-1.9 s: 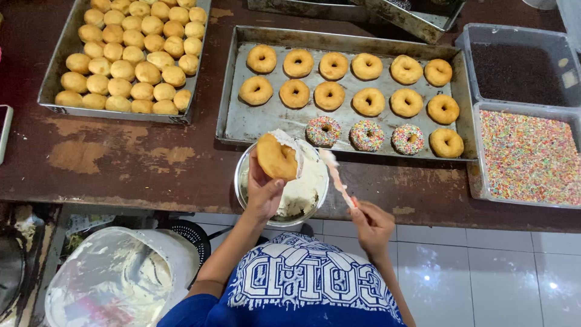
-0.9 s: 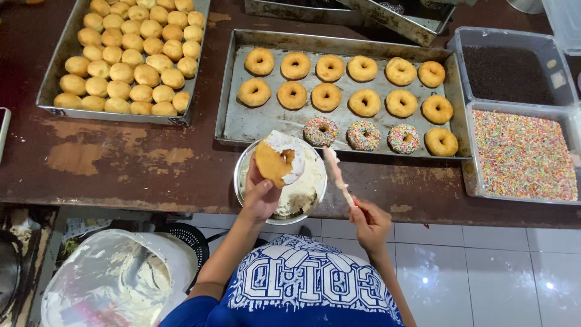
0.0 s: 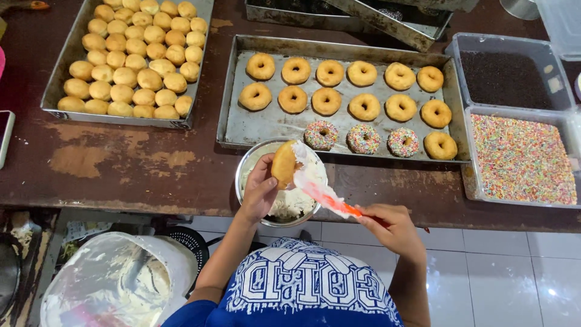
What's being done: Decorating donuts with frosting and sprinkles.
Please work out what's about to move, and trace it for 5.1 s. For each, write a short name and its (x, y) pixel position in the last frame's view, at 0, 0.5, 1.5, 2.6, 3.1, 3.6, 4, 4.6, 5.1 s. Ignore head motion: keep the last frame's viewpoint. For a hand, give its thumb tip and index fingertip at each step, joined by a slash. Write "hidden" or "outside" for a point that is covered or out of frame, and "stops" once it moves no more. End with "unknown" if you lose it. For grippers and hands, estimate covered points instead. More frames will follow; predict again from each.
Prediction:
ring donut with white frosting and sprinkles: (288, 164) (282, 153) (281, 156) (276, 153) (276, 153) (275, 154) (277, 162) stops
orange-handled spatula: (338, 205) (328, 199) (343, 179) (341, 192) (335, 190) (318, 197) (330, 184) (326, 194) (325, 207)
left hand: (276, 180)/(280, 157) (273, 177)/(272, 143) (270, 175)/(267, 144) (267, 175)/(259, 160) (256, 169)/(263, 147) (265, 172)/(263, 150) (253, 178)/(264, 147) (257, 176)/(269, 158) (261, 174)/(264, 159)
right hand: (361, 219)/(361, 212) (343, 219)/(340, 211) (354, 208)/(353, 201) (352, 212)/(349, 213) (342, 206)/(348, 202) (326, 209)/(334, 204) (344, 209)/(341, 203) (345, 213)/(343, 212) (337, 222)/(341, 213)

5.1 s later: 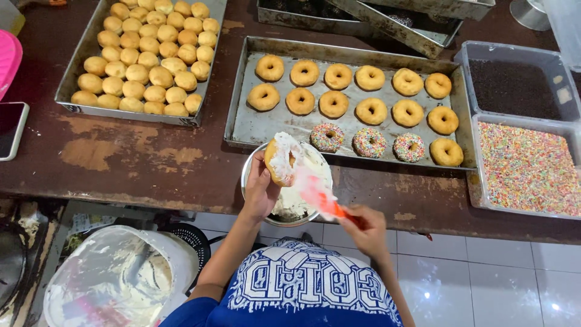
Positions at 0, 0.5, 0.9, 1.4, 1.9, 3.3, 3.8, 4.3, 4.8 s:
ring donut with white frosting and sprinkles: (283, 159) (277, 158) (276, 155) (289, 158) (283, 146) (282, 156) (301, 189) (300, 180) (285, 170)
orange-handled spatula: (330, 205) (351, 191) (330, 200) (336, 188) (334, 199) (345, 182) (351, 174) (347, 191) (335, 201)
left hand: (268, 170)/(271, 155) (257, 169)/(263, 148) (260, 165)/(263, 145) (275, 173)/(272, 151) (278, 166)/(266, 149) (252, 156)/(274, 140) (276, 168)/(301, 165) (291, 175)/(299, 167) (261, 163)/(276, 151)
right hand: (342, 221)/(345, 212) (355, 207)/(364, 199) (348, 211)/(348, 211) (347, 214)/(344, 203) (351, 220)/(343, 216) (351, 197)/(358, 187) (358, 189)/(364, 177) (358, 208)/(365, 193) (359, 222)/(353, 217)

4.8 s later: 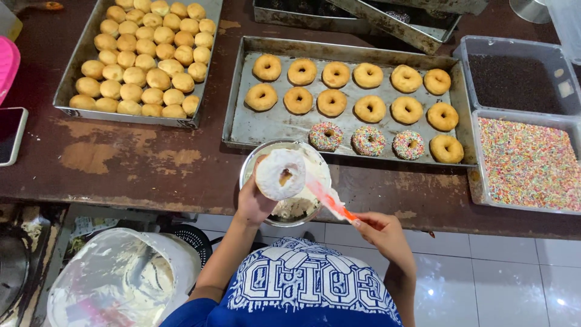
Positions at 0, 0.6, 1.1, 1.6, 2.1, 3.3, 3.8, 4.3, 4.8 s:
ring donut with white frosting and sprinkles: (281, 174) (259, 163) (286, 157) (278, 169) (299, 179) (253, 156) (256, 165) (241, 157) (243, 166)
orange-handled spatula: (332, 203) (319, 214) (326, 190) (348, 189) (347, 198) (327, 192) (325, 172) (316, 180) (299, 183)
left hand: (256, 168)/(272, 155) (235, 166)/(253, 149) (289, 177)/(280, 161) (255, 170)/(274, 155) (288, 194)/(289, 187) (233, 156)/(251, 142) (233, 156)/(256, 152) (219, 148)/(237, 138) (219, 155)/(242, 146)
right hand: (357, 224)/(351, 219) (334, 230)/(329, 229) (334, 210)/(341, 198) (353, 206)/(360, 194) (361, 215)/(367, 199) (331, 210)/(332, 200) (324, 187)/(330, 177) (313, 194)/(321, 181) (300, 190)/(308, 177)

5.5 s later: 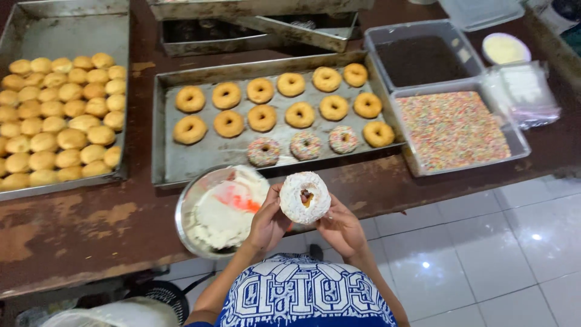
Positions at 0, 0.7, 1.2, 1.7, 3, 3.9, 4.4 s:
ring donut with white frosting and sprinkles: (305, 197) (449, 143) (447, 125) (435, 127) (445, 120) (456, 120) (446, 118)
left hand: (278, 197)/(288, 188) (359, 179)/(361, 174) (329, 187)/(329, 182) (332, 185)/(332, 178) (327, 186)/(327, 181) stops
right hand: (329, 210)/(316, 190) (464, 156)/(463, 137) (446, 130)/(448, 122) (436, 136)/(433, 125) (436, 127)/(438, 118) (468, 115)/(463, 110) (437, 127)/(441, 117)

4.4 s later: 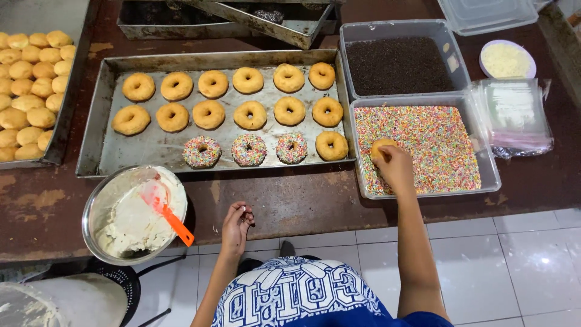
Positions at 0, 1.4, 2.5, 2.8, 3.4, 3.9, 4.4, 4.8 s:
ring donut with white frosting and sprinkles: (384, 151) (206, 110) (166, 142) stops
orange-handled spatula: (167, 212) (167, 212) (167, 212) (167, 212) (167, 212) (167, 212) (158, 197) (144, 187)
golden ring donut: (131, 120) (131, 120) (148, 103) (126, 107) (31, 186) (51, 221) (54, 216) (41, 213)
left hand: (242, 208)/(244, 204) (43, 241)/(47, 230) (149, 100)/(133, 90) (132, 110)/(126, 103) (16, 190)/(34, 175) (49, 235)/(49, 207) (48, 228)/(51, 201) (29, 219)/(48, 192)
right hand: (373, 158)/(381, 148) (217, 99)/(212, 93) (185, 120)/(181, 113) (259, 96)/(257, 88) (313, 153)/(332, 141) (190, 197)/(192, 183) (181, 223)/(171, 201) (161, 195)/(156, 181)

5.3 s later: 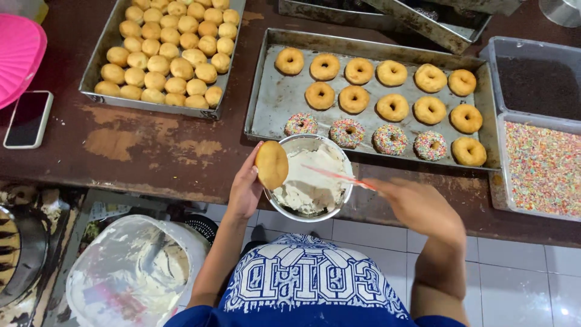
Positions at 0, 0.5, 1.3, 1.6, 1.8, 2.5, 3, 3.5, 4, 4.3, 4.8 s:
orange-handled spatula: (343, 178) (348, 184) (340, 188) (335, 195) (360, 192) (361, 177) (337, 210) (348, 187) (319, 202) (337, 186) (340, 192)
golden ring donut: (271, 164) (298, 161) (310, 159) (297, 162) (302, 154) (306, 159) (300, 151) (294, 152) (283, 147) (297, 161) (295, 156)
left hand: (257, 166)/(262, 145) (271, 160)/(288, 149) (287, 159)/(302, 142) (270, 160)/(291, 146) (277, 154)/(292, 134) (280, 155)/(298, 144) (280, 151)/(289, 131) (271, 158)/(280, 135) (271, 156)/(261, 130) (276, 159)/(288, 138) (277, 161)/(282, 134)
right hand: (395, 203)/(366, 181) (360, 211)/(358, 196) (352, 209)/(354, 197) (348, 217)/(351, 205) (367, 214)/(371, 203) (378, 202)/(374, 192) (365, 224)/(359, 209) (364, 209)/(366, 197) (340, 226)/(334, 211) (360, 209)/(355, 196) (362, 216)/(359, 201)

